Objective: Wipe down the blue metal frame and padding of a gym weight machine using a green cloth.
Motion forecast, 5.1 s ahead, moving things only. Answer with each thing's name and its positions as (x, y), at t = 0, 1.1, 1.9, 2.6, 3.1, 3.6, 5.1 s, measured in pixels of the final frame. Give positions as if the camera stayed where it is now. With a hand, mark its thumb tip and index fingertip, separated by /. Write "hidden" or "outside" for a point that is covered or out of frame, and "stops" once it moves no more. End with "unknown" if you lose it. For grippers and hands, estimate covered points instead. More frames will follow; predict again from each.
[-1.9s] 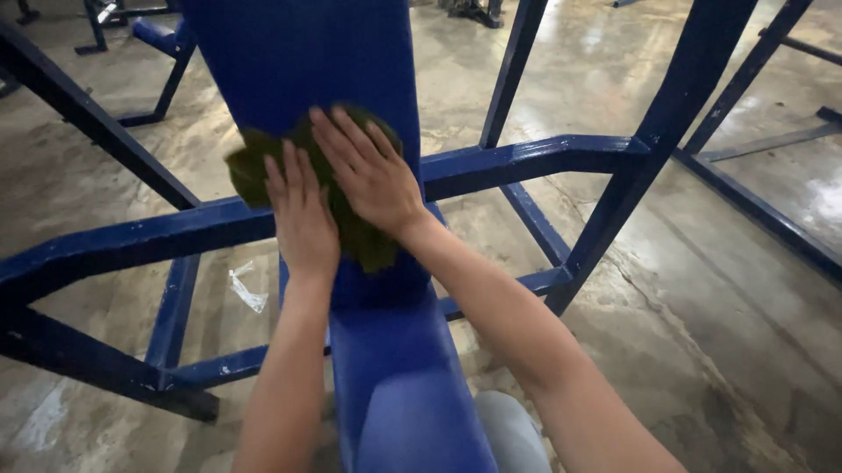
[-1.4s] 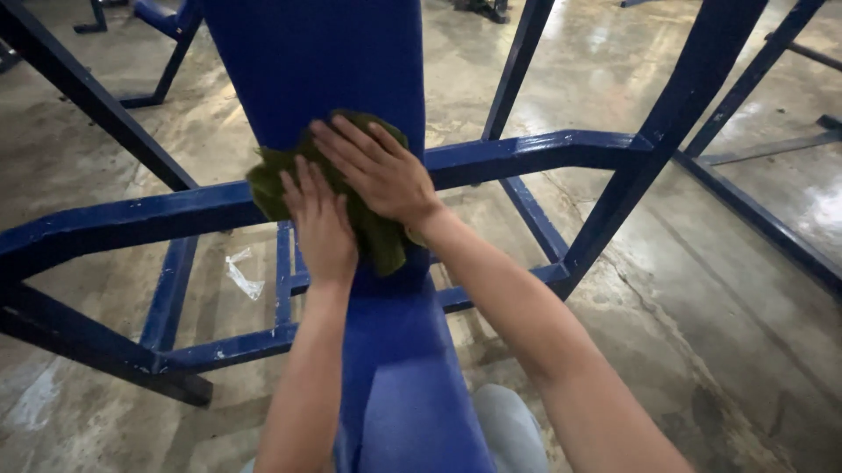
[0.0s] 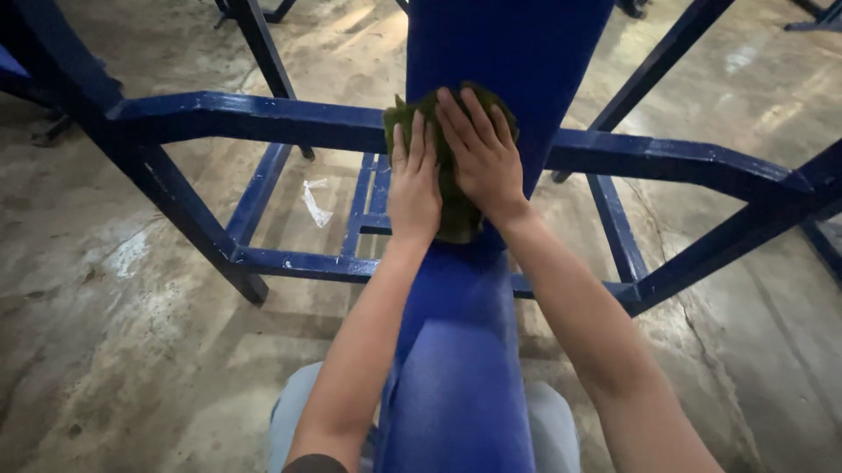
green cloth: (450, 155) (504, 176) (518, 171) (449, 201) (434, 176) (440, 180) (453, 203)
left hand: (434, 163)/(432, 123) (501, 178)/(529, 148) (525, 178)/(551, 141) (441, 211)/(437, 178) (426, 192)/(406, 157) (458, 222)/(425, 187) (428, 225)/(432, 190)
right hand: (460, 145)/(440, 106) (528, 177)/(551, 144) (526, 180)/(554, 152) (469, 200)/(457, 174) (441, 173)/(418, 141) (441, 178)/(425, 151) (478, 215)/(456, 193)

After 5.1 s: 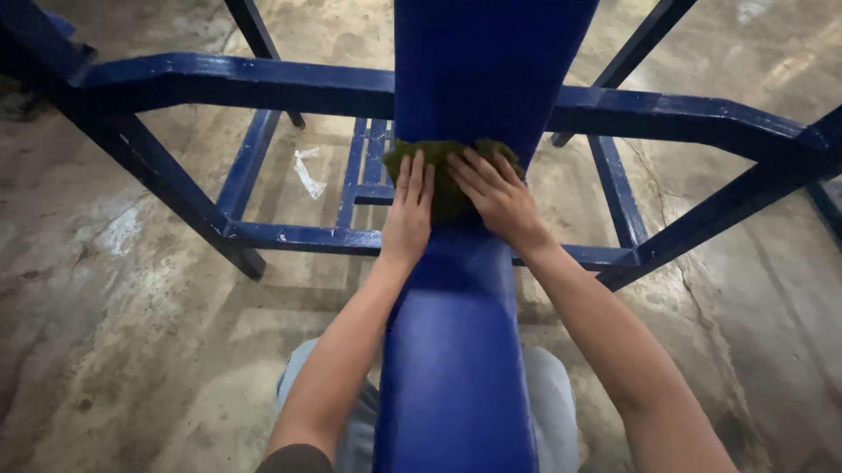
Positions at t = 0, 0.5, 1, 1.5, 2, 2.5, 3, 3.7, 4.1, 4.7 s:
green cloth: (449, 176) (435, 162) (436, 160) (443, 173) (470, 202) (469, 205) (455, 248) (440, 239) (425, 232) (468, 237)
left hand: (423, 200)/(426, 163) (413, 189)/(407, 147) (411, 181)/(398, 141) (420, 196)/(406, 155) (454, 237)/(452, 202) (465, 229)/(454, 203) (429, 251)/(432, 234) (426, 262)/(427, 232) (411, 250)/(406, 228) (467, 247)/(468, 227)
right hand: (475, 188)/(451, 165) (454, 178)/(428, 148) (437, 168)/(414, 139) (449, 184)/(425, 158) (505, 216)/(474, 199) (498, 221)/(473, 203) (478, 264)/(452, 232) (459, 263)/(449, 237) (436, 245)/(423, 223) (488, 254)/(480, 229)

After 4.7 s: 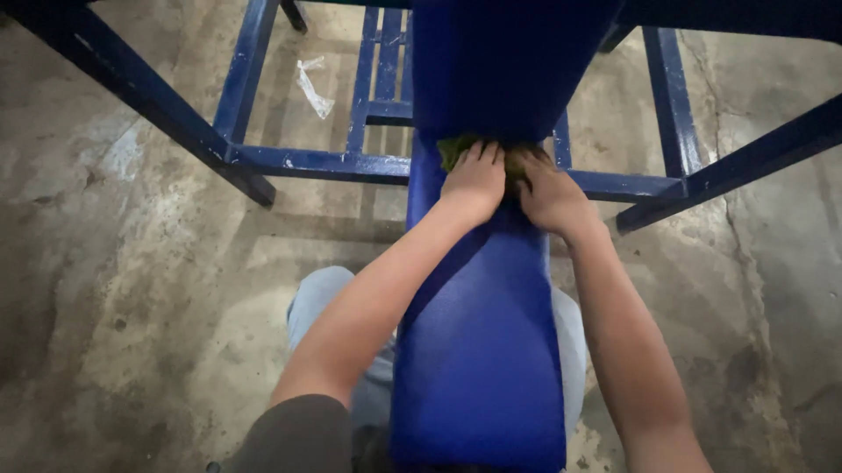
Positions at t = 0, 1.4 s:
left hand: (496, 173)/(497, 149) (511, 175)/(516, 149)
right hand: (521, 182)/(513, 151) (538, 175)/(533, 146)

